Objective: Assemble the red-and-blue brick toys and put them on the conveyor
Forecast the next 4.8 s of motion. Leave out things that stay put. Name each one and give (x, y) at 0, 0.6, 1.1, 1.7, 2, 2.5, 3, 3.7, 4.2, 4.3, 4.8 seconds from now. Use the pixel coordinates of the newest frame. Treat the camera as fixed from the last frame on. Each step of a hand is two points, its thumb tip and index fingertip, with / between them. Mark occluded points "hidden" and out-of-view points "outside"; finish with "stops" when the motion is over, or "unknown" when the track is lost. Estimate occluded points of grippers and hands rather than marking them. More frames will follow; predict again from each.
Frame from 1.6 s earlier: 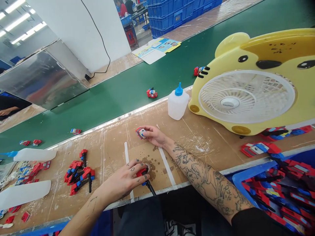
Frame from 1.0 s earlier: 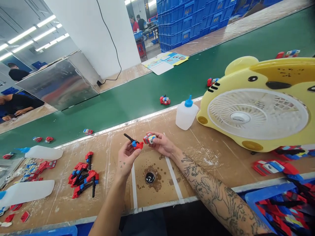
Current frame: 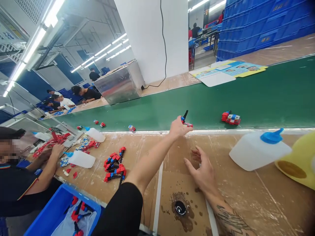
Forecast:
red-blue toy arm with black rod: (184, 119) (214, 119) (253, 119) stops
red brick toy body: (189, 125) (221, 125) (263, 124) stops
red-blue toy arm with black rod: hidden hidden hidden (120, 185) (117, 186) (127, 189) outside outside (219, 214) (215, 198) (213, 178)
red brick toy body: (132, 128) (132, 128) (132, 128) (132, 128) (133, 130) (146, 156) (227, 177) (231, 174) (217, 177) (214, 179) (206, 174)
left hand: (193, 130)/(186, 122) (192, 127)/(185, 114) (130, 157)/(127, 155) (133, 197)/(142, 190) (133, 197)/(137, 182) (138, 186)/(145, 180) (160, 197)/(170, 196) (172, 211)/(196, 227) (175, 184)/(178, 172) (175, 172)/(174, 158) (186, 164)/(185, 156)
right hand: (187, 158)/(196, 146) (185, 161)/(189, 151) (183, 161)/(188, 152) (144, 136)/(141, 131) (141, 129)/(139, 126) (165, 151)/(162, 141) (227, 153)/(213, 154) (205, 166)/(206, 155) (199, 174)/(197, 159) (196, 175)/(195, 159) (189, 174)/(191, 159)

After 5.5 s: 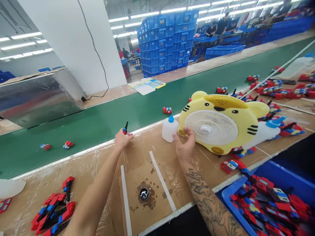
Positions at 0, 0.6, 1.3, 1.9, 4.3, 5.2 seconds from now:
red-blue toy arm with black rod: (125, 130) (127, 123) (173, 109) stops
red brick toy body: (129, 134) (124, 135) (114, 136) stops
white squeeze bottle with blue nozzle: (170, 130) (171, 143) (172, 159) (174, 175) (163, 130) (163, 130)
red brick toy body: (68, 144) (68, 144) (68, 144) (68, 144) (106, 137) (146, 155)
left hand: (133, 136)/(128, 132) (133, 128)/(126, 124) (122, 139)/(121, 135) (111, 152)/(115, 149) unknown
right hand: (171, 136)/(181, 127) (171, 141)/(164, 137) unknown

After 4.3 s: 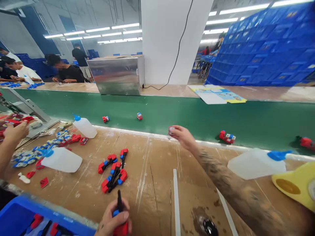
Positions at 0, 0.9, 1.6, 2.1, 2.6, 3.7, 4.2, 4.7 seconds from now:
red-blue toy arm with black rod: hidden (169, 218) (170, 210) (170, 166) (172, 155) hidden (197, 127) (197, 127)
red brick toy body: (171, 132) (204, 174) (197, 171) (190, 171) (181, 166) hidden (200, 131) (200, 131)
red brick toy body: (139, 117) (139, 117) (139, 117) (139, 117) (139, 117) (170, 119) (176, 133) (230, 187)
right hand: (171, 130)/(171, 129) (235, 182)/(225, 176) (240, 188)/(230, 179) (231, 193)/(221, 177) (220, 188)/(229, 176) (172, 118)/(172, 113) (176, 133)/(174, 128) (225, 174)/(215, 168)

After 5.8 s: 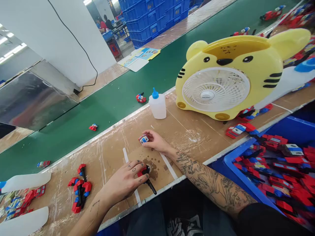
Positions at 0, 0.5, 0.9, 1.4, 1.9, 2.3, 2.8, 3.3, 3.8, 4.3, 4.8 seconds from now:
red-blue toy arm with black rod: (145, 174) (129, 156) (134, 146) (129, 143) (122, 159) (119, 165) (124, 110) (138, 106) (147, 96) stops
red brick toy body: (144, 139) (143, 138) (138, 143) (123, 145) (81, 167) (80, 159) (121, 110) (127, 109) (154, 90) stops
red-blue toy arm with black rod: hidden hidden hidden hidden hidden hidden hidden hidden hidden (61, 227) (69, 234)
red brick toy body: (93, 127) (93, 127) (93, 127) (93, 127) (93, 127) (93, 127) (93, 127) (93, 127) (109, 115) (112, 151) (121, 160)
left hand: (138, 177)/(149, 176) (130, 161)/(129, 152) (132, 149)/(129, 141) (135, 148)/(123, 139) (93, 180)/(109, 147) (96, 164)/(108, 144) (128, 114)/(122, 106) (132, 113)/(125, 104) (84, 198)/(83, 190) (74, 223)/(73, 212) (94, 209)/(94, 207)
right hand: (142, 146)/(144, 135) (144, 144)/(142, 134) (140, 151)/(140, 136) (133, 151)/(125, 142) (141, 141)/(141, 129) (140, 143)/(140, 136) (139, 143)/(141, 139) (135, 141)/(137, 143) (116, 115)/(116, 112) (128, 143)/(129, 133) (136, 156)/(136, 150)

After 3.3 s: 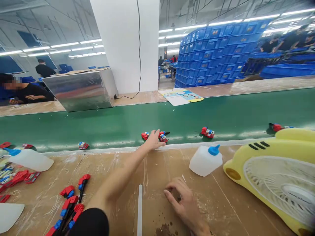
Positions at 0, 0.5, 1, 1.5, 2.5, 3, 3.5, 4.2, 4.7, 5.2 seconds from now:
red-blue toy arm with black rod: (163, 135) (177, 130) stops
red brick toy body: (163, 140) (205, 138) stops
red-blue toy arm with black rod: hidden hidden outside outside outside outside (174, 235) (146, 136) (146, 133) (208, 140)
red brick toy body: (145, 136) (147, 135) (169, 182) (174, 203) (183, 206) (179, 222) (166, 216) (151, 139) (157, 135) (161, 132)
red-blue toy arm with black rod: hidden hidden hidden (77, 214) (77, 214) (77, 214) (77, 214) (77, 214) (77, 214) (82, 209)
red brick toy body: (83, 146) (83, 146) (83, 146) (83, 146) (83, 146) (83, 146) (83, 146) (83, 146) (118, 145) (133, 163)
left hand: (163, 145)/(160, 131) (69, 225)/(72, 211) outside outside outside outside outside/(166, 212) (151, 145)/(147, 135) (139, 130)/(137, 127) (133, 151)/(131, 147)
right hand: (167, 190)/(168, 193) (146, 136)/(147, 133) (160, 189)/(160, 172) (167, 220)/(170, 209) (211, 223)/(196, 206) outside/(197, 225) outside/(181, 220) (147, 178)/(147, 163) (121, 145)/(122, 142) (131, 167)/(125, 155)

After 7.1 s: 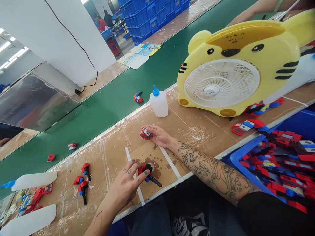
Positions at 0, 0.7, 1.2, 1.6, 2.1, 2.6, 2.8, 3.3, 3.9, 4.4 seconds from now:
red-blue toy arm with black rod: (145, 172) (128, 158) (129, 146) (118, 140) (123, 107) (131, 106) stops
red brick toy body: (146, 133) (142, 138) (136, 144) (122, 142) (117, 126) (114, 115) stops
red-blue toy arm with black rod: (78, 180) (78, 180) (78, 180) (78, 180) (78, 180) (78, 180) (78, 180) (71, 196) (91, 207) (145, 179)
red brick toy body: (72, 146) (72, 146) (72, 146) (72, 146) (72, 146) (72, 146) (72, 146) (84, 140) (78, 166) (143, 139)
left hand: (135, 177)/(149, 171) (131, 165)/(127, 153) (131, 152)/(127, 143) (126, 142)/(118, 135) (125, 114)/(122, 108) (118, 124)/(113, 114) (88, 159)/(88, 152) (73, 197)/(72, 196) (90, 214)/(94, 194) (141, 182)/(154, 179)
right hand: (147, 128)/(143, 128) (144, 141)/(140, 130) (134, 153)/(133, 136) (123, 147)/(113, 138) (140, 126)/(140, 116) (141, 126)/(143, 121) (137, 127)/(139, 124) (93, 137)/(87, 132) (114, 159)/(107, 143) (147, 140)/(147, 130)

